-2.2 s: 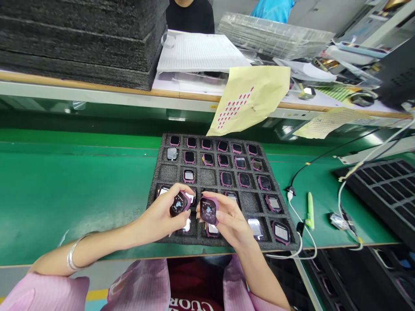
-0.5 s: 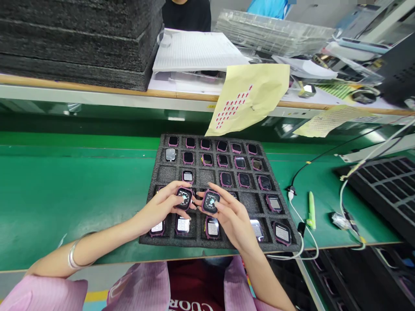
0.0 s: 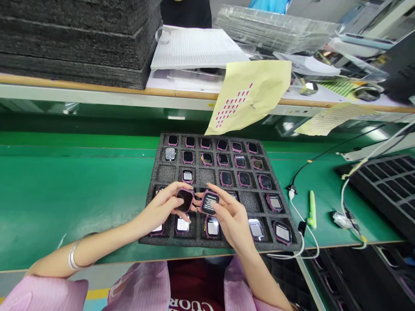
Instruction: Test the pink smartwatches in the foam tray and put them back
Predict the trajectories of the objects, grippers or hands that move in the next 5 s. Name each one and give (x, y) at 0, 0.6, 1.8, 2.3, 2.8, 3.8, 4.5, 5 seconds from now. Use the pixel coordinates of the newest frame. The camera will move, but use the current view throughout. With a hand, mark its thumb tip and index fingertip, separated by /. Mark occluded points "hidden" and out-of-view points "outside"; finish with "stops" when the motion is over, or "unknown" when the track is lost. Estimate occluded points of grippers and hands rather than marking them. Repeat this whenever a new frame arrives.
pink smartwatch: (184, 200) (183, 200) (192, 194) (189, 205) (189, 210) (186, 219) hidden hidden
pink smartwatch: (210, 203) (247, 199) hidden hidden hidden hidden hidden hidden
pink smartwatch: (226, 178) (226, 178) (219, 197) (224, 194) (223, 213) (226, 227) (230, 230) (236, 227)
left hand: (186, 199)/(193, 188) (187, 199)/(192, 187) (196, 198)/(196, 185) (193, 208)/(198, 196) (196, 216)/(201, 199) (192, 222)/(191, 205) unknown
right hand: (212, 201)/(209, 183) (240, 206)/(241, 190) (216, 199)/(217, 192) (223, 191)/(223, 186) (230, 215)/(216, 192) (234, 239)/(212, 209) (242, 254)/(216, 219) (246, 243)/(223, 207)

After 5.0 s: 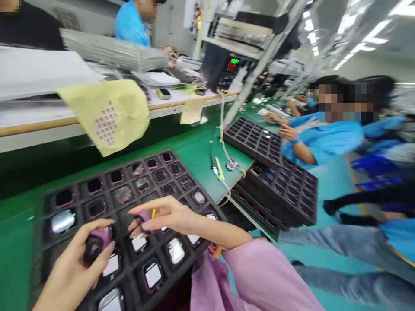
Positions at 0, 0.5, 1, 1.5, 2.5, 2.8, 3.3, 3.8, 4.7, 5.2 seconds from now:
pink smartwatch: hidden (106, 231) (109, 229) (114, 231) (106, 233) (104, 232) (62, 250) (60, 256) stops
pink smartwatch: (144, 221) (139, 218) (139, 214) (141, 214) (147, 206) (133, 206) (131, 210) stops
pink smartwatch: (165, 188) (165, 188) (165, 188) (165, 188) (165, 188) (165, 188) (165, 188) (165, 188) (170, 200) (159, 194)
pink smartwatch: (187, 183) (187, 183) (187, 183) (187, 183) (187, 183) (187, 183) (186, 182) (185, 180) (190, 187) (174, 182)
right hand: (146, 230)/(128, 212) (138, 218)/(126, 206) (140, 203)/(127, 199) (137, 216)/(127, 200) (146, 218)/(135, 199) (134, 216)/(123, 203) (164, 186)/(166, 188) (181, 181)/(180, 179) (190, 189)/(188, 181) (179, 181)/(169, 171)

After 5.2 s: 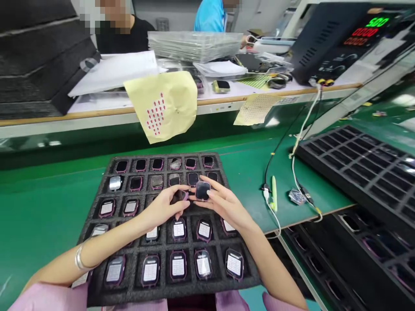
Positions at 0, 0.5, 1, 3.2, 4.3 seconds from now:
pink smartwatch: (182, 197) (181, 202) (179, 202) hidden (172, 198)
pink smartwatch: (202, 190) (204, 196) (202, 201) (216, 209) (195, 203)
right hand: (207, 192)/(200, 176) (209, 202)/(203, 185) (210, 208)/(202, 191) (213, 214)/(203, 191) (194, 214)/(189, 194)

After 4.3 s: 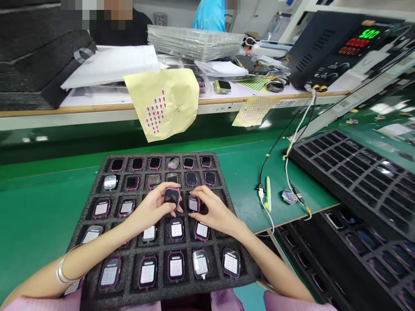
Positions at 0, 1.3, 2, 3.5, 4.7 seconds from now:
pink smartwatch: (210, 178) (193, 187) (196, 194) (196, 197) (194, 194)
left hand: (178, 204)/(181, 187) (176, 204)/(178, 182) (175, 205)/(180, 184) (172, 204)/(178, 189) (166, 190)/(172, 184)
right hand: (192, 214)/(188, 194) (198, 188)/(191, 171) (201, 195)/(189, 183) (202, 200)/(194, 185) (200, 196)/(189, 180)

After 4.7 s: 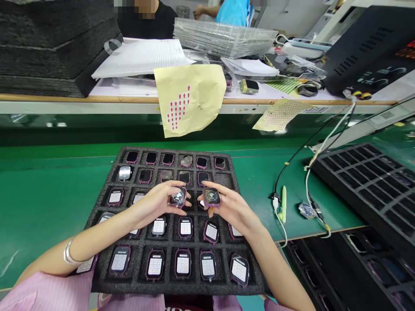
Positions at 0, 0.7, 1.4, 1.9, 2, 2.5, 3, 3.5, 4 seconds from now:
pink smartwatch: (178, 197) (183, 199) (185, 202) (185, 204) (185, 203) (183, 200) (181, 199) (181, 201) (175, 200)
pink smartwatch: (211, 197) (210, 200) (214, 205) (226, 202) (224, 202) (226, 205) (226, 205) (226, 205) hidden
pink smartwatch: (203, 177) (203, 177) (203, 177) (203, 177) (203, 177) (203, 179) (216, 195) (234, 192) (203, 189)
left hand: (182, 189)/(187, 183) (182, 208)/(192, 187) (188, 208)/(194, 190) (191, 204)/(193, 192) (190, 207)/(194, 193) (190, 207)/(192, 190) (189, 206)/(191, 189) (189, 209)/(191, 191) (184, 207)/(188, 191)
right hand: (217, 200)/(204, 182) (209, 215)/(205, 187) (219, 201)/(209, 190) (226, 199)/(219, 188) (222, 205)/(217, 188) (204, 179)/(202, 177) (215, 193)/(213, 194) (239, 193)/(232, 179) (212, 190)/(200, 174)

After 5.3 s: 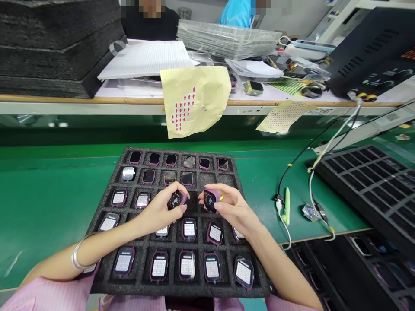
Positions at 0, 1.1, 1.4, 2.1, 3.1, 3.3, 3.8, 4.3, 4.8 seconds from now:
pink smartwatch: (176, 200) (176, 199) (178, 205) (183, 198) (185, 202) (185, 201) (182, 199) (178, 203) (177, 197)
pink smartwatch: (211, 200) (210, 204) (210, 211) (211, 195) (221, 192) (228, 176) (226, 178) stops
pink smartwatch: (188, 178) (188, 178) (188, 178) (188, 178) (188, 178) (188, 178) (188, 178) (192, 177) (198, 190)
left hand: (183, 205)/(186, 200) (182, 205)/(186, 198) (184, 209)/(188, 202) (183, 199)/(193, 187) (184, 209)/(195, 191) (184, 209)/(194, 191) (188, 209)/(192, 191) (183, 206)/(186, 200) (184, 203)/(187, 192)
right hand: (213, 205)/(206, 186) (213, 211)/(205, 191) (214, 219)/(205, 197) (207, 213)/(208, 178) (216, 204)/(211, 179) (221, 186)/(219, 169) (197, 180)/(193, 180) (185, 178)/(185, 176) (202, 192)/(194, 175)

